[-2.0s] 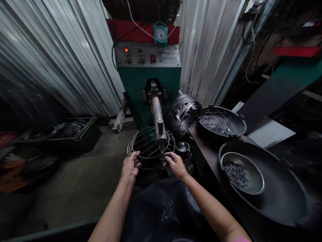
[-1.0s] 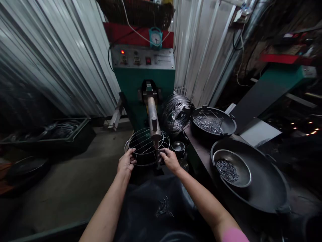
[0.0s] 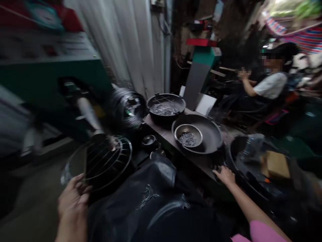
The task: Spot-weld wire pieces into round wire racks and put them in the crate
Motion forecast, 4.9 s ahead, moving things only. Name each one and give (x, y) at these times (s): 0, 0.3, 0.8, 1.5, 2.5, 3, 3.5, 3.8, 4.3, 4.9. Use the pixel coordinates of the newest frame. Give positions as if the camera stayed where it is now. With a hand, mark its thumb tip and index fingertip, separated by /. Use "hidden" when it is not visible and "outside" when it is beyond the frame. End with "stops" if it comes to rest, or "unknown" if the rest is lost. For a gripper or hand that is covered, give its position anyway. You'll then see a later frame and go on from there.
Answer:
round wire rack: (98, 163) (100, 162) (94, 162) (88, 159) (103, 154) (107, 158) (104, 150) stops
long-nose pliers: (219, 168) (218, 166) (164, 159) (119, 162) (117, 162) (136, 174) (156, 171) (158, 169) stops
left hand: (86, 175)/(80, 181) (83, 174)/(73, 184) (77, 173)/(66, 177) (76, 170)/(59, 171) (86, 164)/(74, 161) (84, 172)/(78, 172) (89, 158)/(84, 166) (85, 157)/(82, 166) (86, 155)/(80, 165) (88, 155)/(83, 165)
right hand: (215, 170)/(221, 169) (215, 168)/(217, 170) (172, 165)/(170, 163) (139, 164)/(138, 160) (136, 168)/(139, 165) (153, 178)/(156, 180) (163, 166)/(161, 173) stops

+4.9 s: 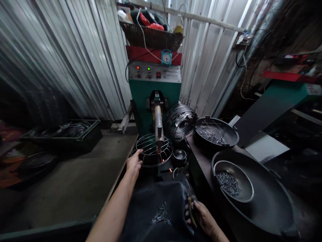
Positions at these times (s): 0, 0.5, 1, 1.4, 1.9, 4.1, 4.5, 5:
round wire rack: (152, 151) (153, 150) (151, 150) (150, 148) (150, 147) hidden (145, 152) (142, 152)
long-nose pliers: (191, 204) (193, 203) (177, 175) (171, 163) (170, 164) (172, 173) (170, 173) (165, 171)
left hand: (143, 149)/(137, 155) (143, 149)/(138, 154) (141, 152)/(134, 154) (141, 151)/(132, 148) (140, 150)/(132, 145) unknown
right hand: (194, 200)/(187, 208) (196, 199)/(190, 206) (179, 186)/(177, 178) (175, 170)/(176, 165) (174, 171)/(174, 165) (176, 184)/(177, 178) (174, 182)/(175, 177) (167, 179)/(169, 174)

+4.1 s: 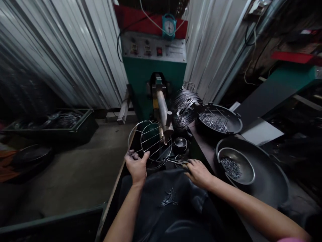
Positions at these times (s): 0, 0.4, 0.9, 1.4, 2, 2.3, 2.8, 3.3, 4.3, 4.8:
long-nose pliers: (180, 163) (180, 163) (173, 162) (171, 162) (167, 161) (166, 160) (169, 160) (171, 159) (172, 152) (193, 162)
right hand: (185, 173)/(186, 167) (183, 172)/(184, 166) (176, 169)/(177, 163) (176, 167)/(176, 162) (174, 167)/(172, 162) (174, 165)/(173, 163) (172, 171)/(174, 159) (173, 165)/(175, 157) (175, 157)/(174, 150) (199, 171)/(194, 162)

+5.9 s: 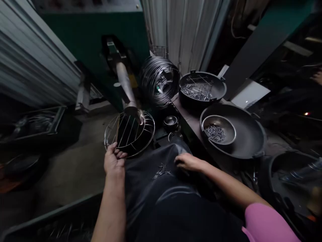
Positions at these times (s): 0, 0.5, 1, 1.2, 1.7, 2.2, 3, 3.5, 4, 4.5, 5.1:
round wire rack: (130, 133) (127, 137) (124, 138) (124, 138) (125, 139) (124, 140) (126, 127) (126, 126) (128, 125) (125, 124) (126, 124)
short bent wire piece: hidden hidden hidden (166, 162) (161, 169) (174, 162) (178, 153) (174, 148) (147, 131) (148, 128) (149, 125)
left hand: (118, 143)/(112, 151) (115, 148)/(109, 155) (113, 149)/(109, 155) (114, 149)/(108, 157) (115, 150)/(108, 157) (115, 150)/(106, 156) (114, 135)/(111, 140) (114, 131)/(109, 139) (116, 130)/(111, 136) stops
right hand: (179, 165)/(175, 163) (158, 174)/(156, 174) (163, 172)/(162, 172) (167, 166)/(166, 166) (164, 171)/(162, 172) (176, 165)/(174, 165) (176, 156)/(177, 155) (172, 150)/(173, 150) (146, 132)/(148, 131) (150, 127)/(150, 127) (151, 125)/(151, 124)

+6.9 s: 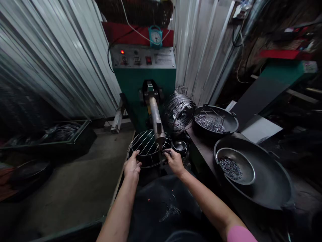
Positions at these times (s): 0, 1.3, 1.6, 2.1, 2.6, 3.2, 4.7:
round wire rack: (150, 148) (150, 151) (150, 153) (149, 153) (149, 154) (150, 156) (147, 151)
short bent wire piece: hidden hidden hidden (182, 199) (188, 181) (187, 184) (163, 159)
left hand: (139, 150)/(136, 156) (136, 155)/(132, 156) (137, 157)/(130, 160) (137, 159)/(131, 162) (138, 160)/(131, 164) (139, 163)/(132, 166) (136, 156)/(130, 158)
right hand: (165, 153)/(164, 152) (185, 196)/(183, 192) (183, 207)/(180, 207) (181, 205)/(181, 203) (188, 183)/(189, 182) (188, 185)/(189, 184) (164, 160)/(161, 159)

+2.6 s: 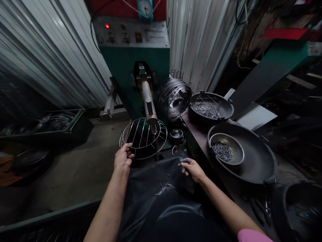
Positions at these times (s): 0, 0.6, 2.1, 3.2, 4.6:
short bent wire piece: (181, 162) (180, 164) (157, 142) (157, 140) hidden
left hand: (132, 143)/(126, 147) (133, 145)/(127, 149) (130, 140)/(124, 141) (132, 137)/(127, 140) (127, 137)/(126, 144)
right hand: (181, 163)/(182, 163) (181, 165)/(182, 165) (158, 143)/(155, 143) (158, 141)/(157, 141) (183, 163)/(181, 163)

